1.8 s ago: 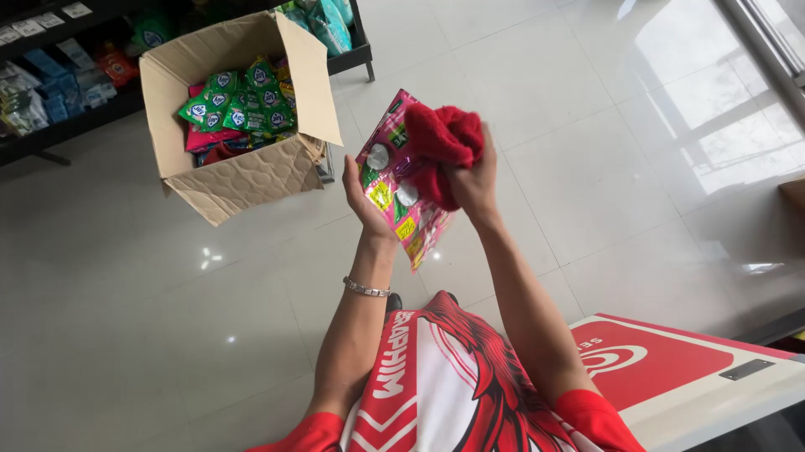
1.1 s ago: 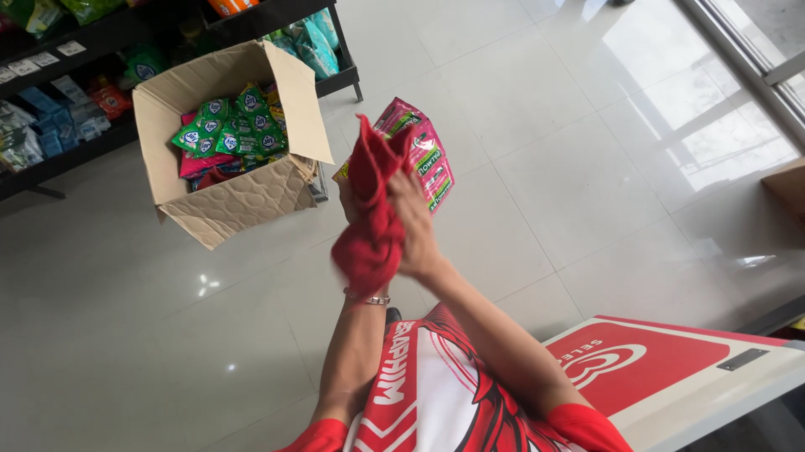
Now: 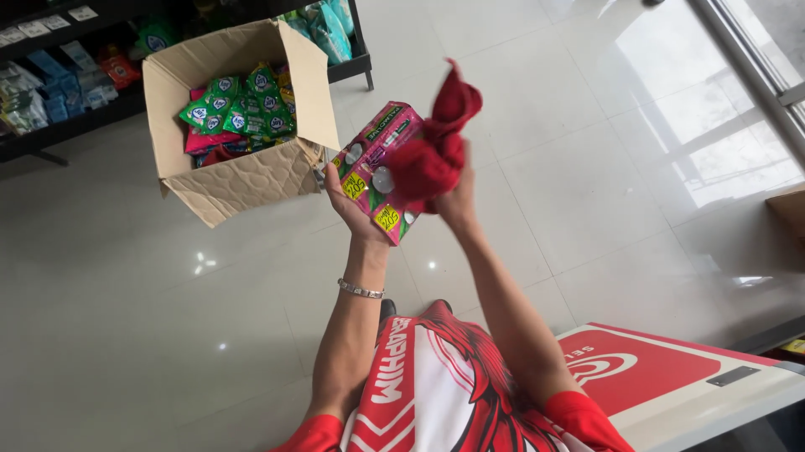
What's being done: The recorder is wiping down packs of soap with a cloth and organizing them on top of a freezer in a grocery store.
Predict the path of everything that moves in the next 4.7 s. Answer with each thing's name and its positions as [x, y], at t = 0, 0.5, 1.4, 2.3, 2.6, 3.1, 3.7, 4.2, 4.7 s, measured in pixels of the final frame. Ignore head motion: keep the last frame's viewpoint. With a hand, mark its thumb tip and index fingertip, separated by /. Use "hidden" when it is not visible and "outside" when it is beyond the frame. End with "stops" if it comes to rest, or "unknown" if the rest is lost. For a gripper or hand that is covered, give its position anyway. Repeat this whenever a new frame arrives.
red cloth: [434, 148] [448, 139] [369, 166] [482, 157] [460, 111] [426, 140] [509, 142] [514, 140] [483, 110]
strip of pink Palmolive sachets: [377, 169] [393, 166] [362, 139] [417, 159] [408, 148] [466, 145] [456, 163] [483, 183] [452, 201]
left hand: [327, 161]/[371, 133] [383, 181]/[399, 169] [306, 164]/[371, 141] [359, 139]/[418, 127] [380, 125]/[414, 107] [383, 140]/[418, 119] [431, 164]/[449, 146] [510, 241]/[488, 122] [418, 150]/[468, 132]
right hand: [421, 162]/[446, 124] [450, 143]/[447, 128] [375, 196]/[386, 148] [462, 148]/[457, 133] [448, 140]/[464, 111] [420, 156]/[454, 110] [501, 134]/[496, 121] [502, 125]/[496, 117] [469, 151]/[487, 101]

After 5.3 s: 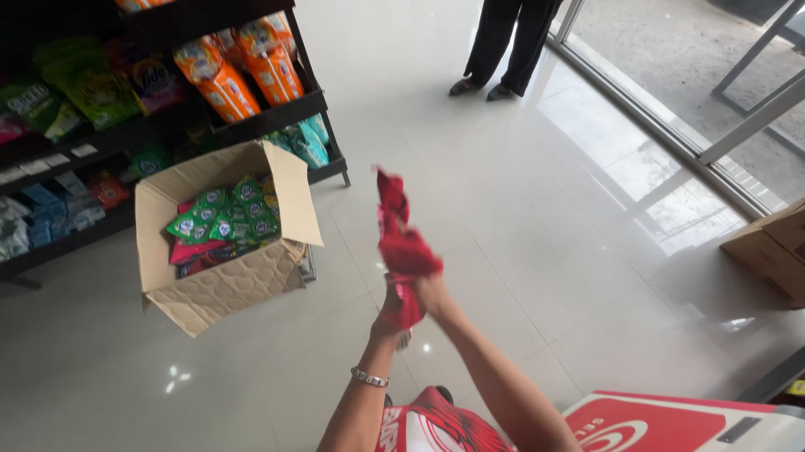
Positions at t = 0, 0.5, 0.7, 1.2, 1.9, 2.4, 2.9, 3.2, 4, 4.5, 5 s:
red cloth: [402, 249] [414, 243] [410, 240] [385, 263] [269, 382] [188, 449] outside [147, 451] [246, 349] [205, 343] [270, 334]
strip of pink Palmolive sachets: [398, 291] [400, 292] [414, 302] [411, 244] [320, 333] outside [167, 392] outside [243, 336] [261, 258] [224, 275]
left hand: [390, 281]/[414, 261] [383, 270]/[421, 253] [379, 266]/[416, 249] [370, 286]/[401, 270] [264, 361]/[312, 348] [175, 437]/[228, 416] [104, 432]/[142, 405] [70, 424]/[134, 407] [258, 368]/[276, 359] [259, 327]/[289, 302] [236, 326]/[277, 309]
right hand: [397, 271]/[392, 248] [405, 255]/[407, 236] [403, 247]/[405, 224] [390, 261]/[395, 234] [265, 368]/[283, 337] outside/[205, 413] outside/[77, 439] [141, 434]/[163, 404] [252, 337]/[269, 326] [201, 364]/[194, 327] [257, 345]/[256, 299]

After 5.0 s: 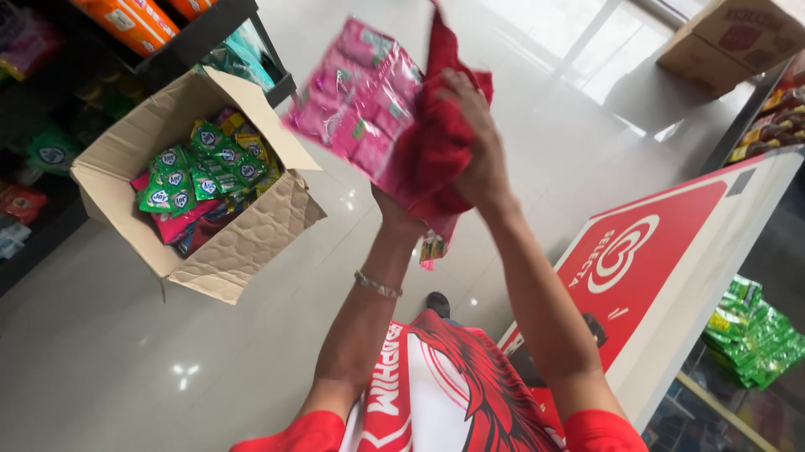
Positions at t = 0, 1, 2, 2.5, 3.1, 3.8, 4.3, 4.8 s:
red cloth: [440, 132] [449, 164] [381, 173] [380, 197] [374, 212] [474, 99] [454, 111] [473, 73]
strip of pink Palmolive sachets: [357, 107] [363, 159] [356, 216] [303, 179] [346, 158] [429, 106] [406, 116] [462, 133]
left hand: [383, 157]/[420, 125] [336, 173]/[390, 131] [359, 198]/[368, 170] [369, 201]/[339, 189] [383, 214]/[379, 182] [428, 113]/[453, 94] [438, 120]/[460, 103] [431, 114]/[445, 84]
right hand: [422, 154]/[424, 95] [438, 153]/[445, 117] [364, 189]/[370, 128] [359, 220]/[360, 168] [370, 230]/[380, 174] [461, 103]/[477, 67] [450, 130]/[453, 86] [467, 77]/[480, 46]

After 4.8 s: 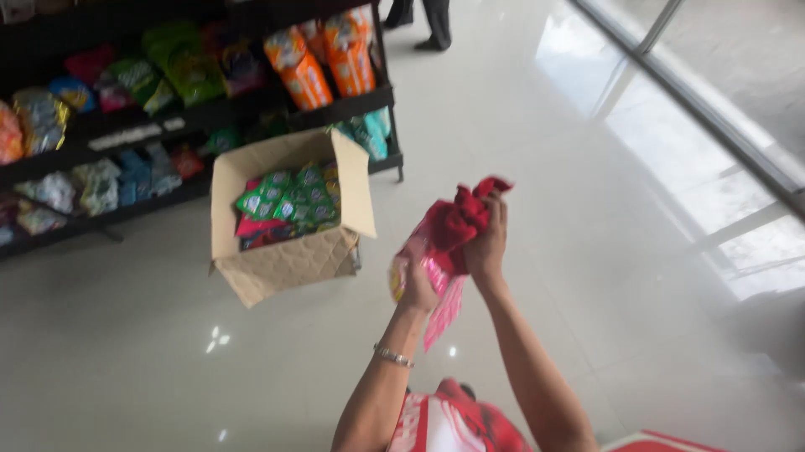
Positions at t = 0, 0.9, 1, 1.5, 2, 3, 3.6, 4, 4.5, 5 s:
red cloth: [463, 220] [469, 223] [460, 213] [437, 220] [428, 232] [355, 293] [426, 261] [475, 296] [568, 197] [535, 193]
strip of pink Palmolive sachets: [430, 266] [433, 253] [432, 281] [428, 292] [434, 308] [326, 341] [394, 330] [514, 262] [546, 252] [517, 205]
left hand: [405, 240]/[436, 218] [406, 234]/[434, 219] [405, 246]/[429, 226] [399, 258]/[425, 229] [370, 249]/[424, 229] [306, 314]/[344, 284] [338, 348]/[397, 291] [422, 279]/[472, 248] [510, 233]/[536, 212] [484, 231]/[514, 221]
right hand: [456, 221]/[477, 200] [461, 211]/[472, 198] [456, 208]/[474, 193] [419, 236]/[427, 211] [425, 232]/[450, 214] [343, 319]/[354, 276] [416, 260]/[438, 240] [474, 304]/[480, 270] [569, 189]/[591, 181] [517, 216]/[530, 177]

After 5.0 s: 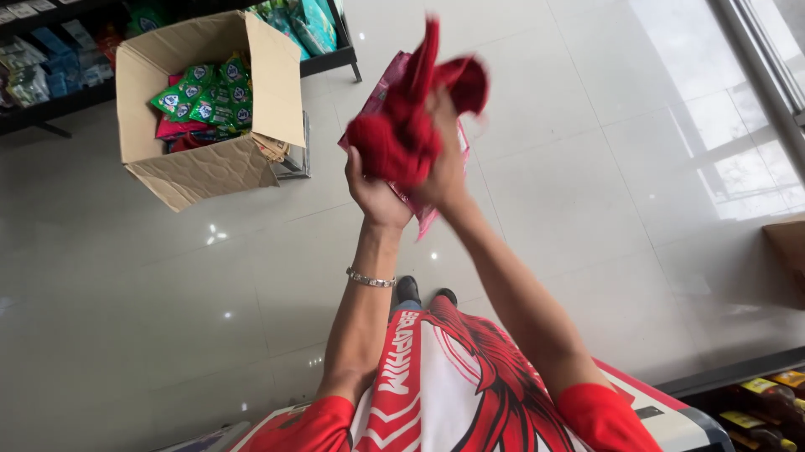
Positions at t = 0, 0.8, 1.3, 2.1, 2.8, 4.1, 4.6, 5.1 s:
red cloth: [413, 119] [470, 80] [579, 25] outside outside outside outside [704, 27]
strip of pink Palmolive sachets: [396, 132] [425, 145] [555, 56] outside outside outside outside outside
left hand: [356, 162]/[390, 153] [410, 130]/[435, 106] [527, 22]/[560, 10] outside outside outside [658, 1]/outside [626, 18]/[652, 6]
right hand: [388, 147]/[408, 96] [453, 84]/[481, 60] [561, 46]/[576, 20] outside outside outside outside [701, 29]/outside

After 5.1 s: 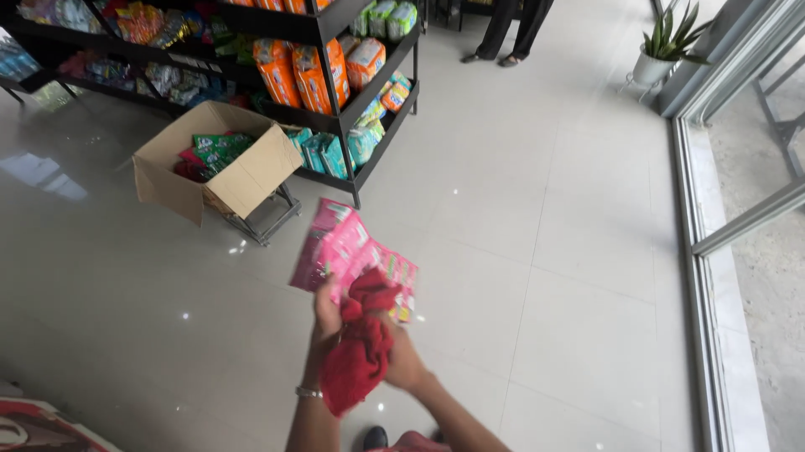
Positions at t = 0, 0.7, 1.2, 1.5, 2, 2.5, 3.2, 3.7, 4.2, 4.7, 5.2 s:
red cloth: [360, 342] [371, 290] [363, 289] [290, 290] [162, 340] [55, 331] outside outside outside stops
strip of pink Palmolive sachets: [346, 254] [328, 283] [343, 277] [268, 270] [161, 309] [73, 360] outside outside outside outside outside
left hand: [332, 289]/[349, 295] [339, 307]/[358, 286] [321, 312]/[340, 284] [259, 309]/[276, 287] [147, 349]/[168, 322] [75, 370]/[90, 345] outside outside outside outside outside
right hand: [361, 342]/[369, 306] [355, 312]/[368, 269] [337, 328]/[348, 285] [283, 322]/[297, 279] [186, 370]/[181, 331] [118, 373]/[92, 341] outside outside outside outside outside

